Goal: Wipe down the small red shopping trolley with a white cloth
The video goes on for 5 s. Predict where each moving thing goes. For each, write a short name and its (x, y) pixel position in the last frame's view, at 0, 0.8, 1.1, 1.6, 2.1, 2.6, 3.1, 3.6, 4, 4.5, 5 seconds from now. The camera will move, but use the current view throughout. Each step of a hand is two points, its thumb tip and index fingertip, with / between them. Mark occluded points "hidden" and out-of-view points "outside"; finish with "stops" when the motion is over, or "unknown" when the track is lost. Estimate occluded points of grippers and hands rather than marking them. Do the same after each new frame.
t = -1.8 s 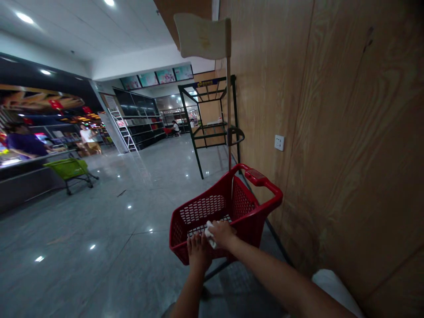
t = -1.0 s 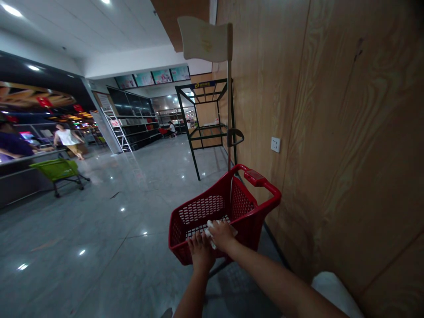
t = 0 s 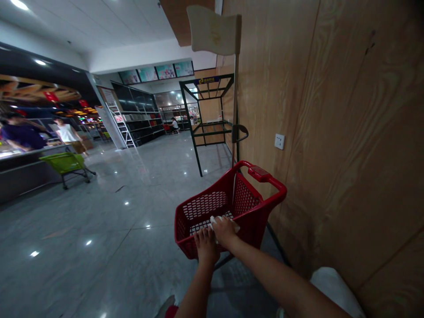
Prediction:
white cloth: (215, 226) (220, 226) (214, 229) (244, 215) (218, 228) (237, 218) (223, 224) (224, 224) (222, 227) (239, 219) (224, 226)
left hand: (213, 244)/(210, 227) (211, 244)/(208, 228) (205, 249)/(205, 231) (211, 242)/(208, 228) (206, 244)/(206, 229) (212, 240)/(207, 227) (205, 247)/(203, 229) (213, 242)/(208, 227) (207, 246)/(207, 229) (211, 244)/(208, 228) (206, 247)/(206, 229)
right hand: (213, 226)/(211, 221) (220, 227)/(217, 219) (216, 229)/(212, 223) (241, 217)/(239, 211) (218, 226)/(214, 221) (236, 218)/(232, 214) (224, 223)/(220, 220) (224, 223)/(221, 219) (223, 225)/(218, 220) (238, 221)/(235, 214) (225, 224)/(221, 221)

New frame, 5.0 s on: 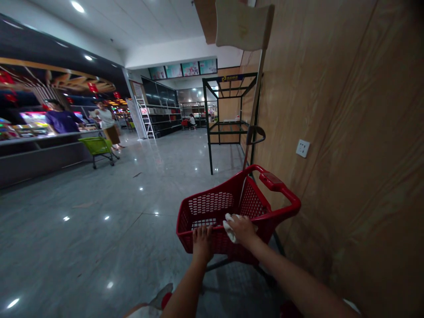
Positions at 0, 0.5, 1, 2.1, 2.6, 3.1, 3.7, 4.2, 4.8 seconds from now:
small red shopping trolley: (231, 216) (233, 214) (231, 215) (228, 216) (225, 211) (213, 207) (205, 203) (206, 204) (217, 205)
white cloth: (229, 228) (245, 223) (235, 225) (286, 208) (253, 209) (255, 194) (231, 184) (227, 184) (223, 192)
left hand: (209, 245)/(210, 227) (216, 239)/(214, 224) (211, 239)/(212, 225) (234, 234)/(233, 221) (219, 211)/(220, 205) (241, 198)/(237, 195) (230, 207)/(227, 201) (224, 210)/(219, 204) (219, 207)/(216, 205)
right hand: (231, 226)/(227, 222) (244, 223)/(239, 218) (238, 224)/(232, 220) (294, 213)/(279, 206) (256, 211)/(248, 206) (260, 204)/(251, 202) (236, 191)/(229, 187) (224, 192)/(219, 190) (220, 202)/(215, 198)

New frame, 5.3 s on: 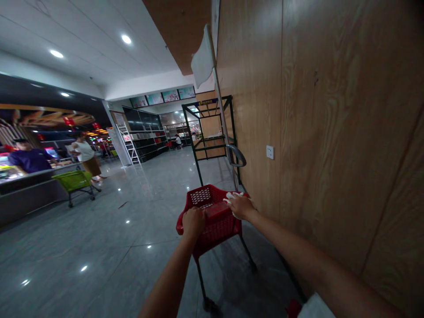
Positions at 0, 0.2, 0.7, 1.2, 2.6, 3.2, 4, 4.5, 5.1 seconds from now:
small red shopping trolley: (211, 219) (208, 221) (208, 231) (207, 234) (216, 233) (216, 234) (219, 238) (218, 236) (216, 235)
white cloth: (232, 198) (229, 205) (231, 215) (241, 220) (240, 229) (225, 236) (221, 241) (239, 239) (253, 235)
left hand: (206, 209)/(204, 214) (225, 204)/(223, 208) (222, 216)/(223, 218) (222, 223)/(222, 230) (209, 230)/(206, 235) (203, 230)/(201, 234) (207, 233)/(206, 236) (208, 232)/(207, 237) (204, 233)/(203, 237)
right hand: (227, 203)/(225, 201) (227, 209)/(224, 208) (231, 220)/(226, 218) (240, 222)/(237, 224) (239, 226)/(237, 223) (221, 233)/(221, 229) (217, 237)/(218, 234) (236, 237)/(232, 230) (248, 234)/(248, 230)

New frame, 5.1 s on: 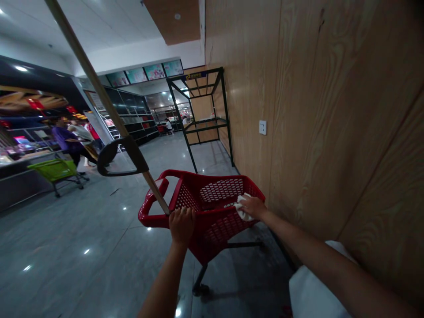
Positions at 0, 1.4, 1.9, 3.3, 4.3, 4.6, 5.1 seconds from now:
small red shopping trolley: (205, 211) (204, 205) (203, 205) (203, 206) (198, 195) stops
white cloth: (242, 208) (226, 211) (248, 205) (223, 213) (227, 212) (221, 212) (222, 220)
left hand: (193, 210)/(192, 214) (217, 207)/(216, 212) (215, 207)/(215, 212) (213, 208)/(212, 212) (220, 211)/(221, 210) (220, 218)/(219, 214) (218, 222)/(221, 224)
right hand: (238, 208)/(238, 204) (224, 211)/(221, 206) (244, 206)/(243, 201) (221, 211)/(218, 207) (229, 215)/(222, 212) (221, 217)/(214, 213) (222, 218)/(215, 213)

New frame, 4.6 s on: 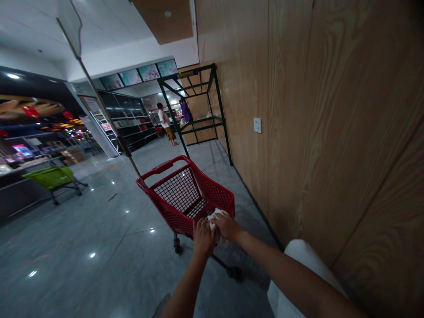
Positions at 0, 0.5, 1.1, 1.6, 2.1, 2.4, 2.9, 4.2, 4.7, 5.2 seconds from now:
small red shopping trolley: (191, 200) (191, 203) (190, 203) (191, 204) (192, 204) (194, 204) (199, 200) (203, 209) stops
white cloth: (215, 220) (217, 229) (214, 229) (220, 226) (224, 219) (211, 231) (228, 218) (233, 232) (222, 243) (213, 249)
left hand: (214, 227)/(213, 222) (211, 232)/(215, 234) (213, 234)/(215, 233) (212, 235)/(215, 236) (210, 236)/(210, 239) (207, 252)/(205, 238) (206, 242)/(206, 235) (206, 253)/(209, 245) stops
right hand: (216, 226)/(208, 221) (217, 227)/(209, 221) (212, 249)/(208, 229) (222, 232)/(215, 227) (230, 222)/(222, 218) (214, 238)/(208, 230) (233, 222)/(224, 215) (237, 238)/(225, 230) (226, 246)/(217, 238) (211, 251)/(206, 241)

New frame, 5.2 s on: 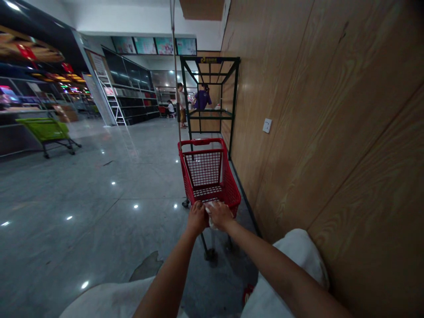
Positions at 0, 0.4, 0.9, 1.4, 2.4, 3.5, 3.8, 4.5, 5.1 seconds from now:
small red shopping trolley: (208, 182) (208, 182) (208, 183) (209, 183) (209, 184) (209, 182) (208, 183) (209, 183) (202, 190)
white cloth: (211, 212) (228, 207) (218, 212) (214, 210) (228, 209) (211, 213) (232, 208) (233, 209) (203, 214)
left hand: (206, 214)/(208, 207) (205, 216)/(208, 210) (203, 217)/(207, 211) (208, 215)/(209, 211) (200, 218)/(205, 213) (207, 217)/(209, 209) (203, 218)/(207, 212) (210, 228)/(214, 219) (170, 220)/(172, 220)
right hand: (209, 212)/(205, 205) (229, 207)/(223, 204) (218, 213)/(213, 208) (213, 213)/(207, 206) (233, 211)/(226, 205) (211, 216)/(207, 209) (236, 210)/(229, 204) (240, 211)/(230, 208) (208, 217)/(201, 215)

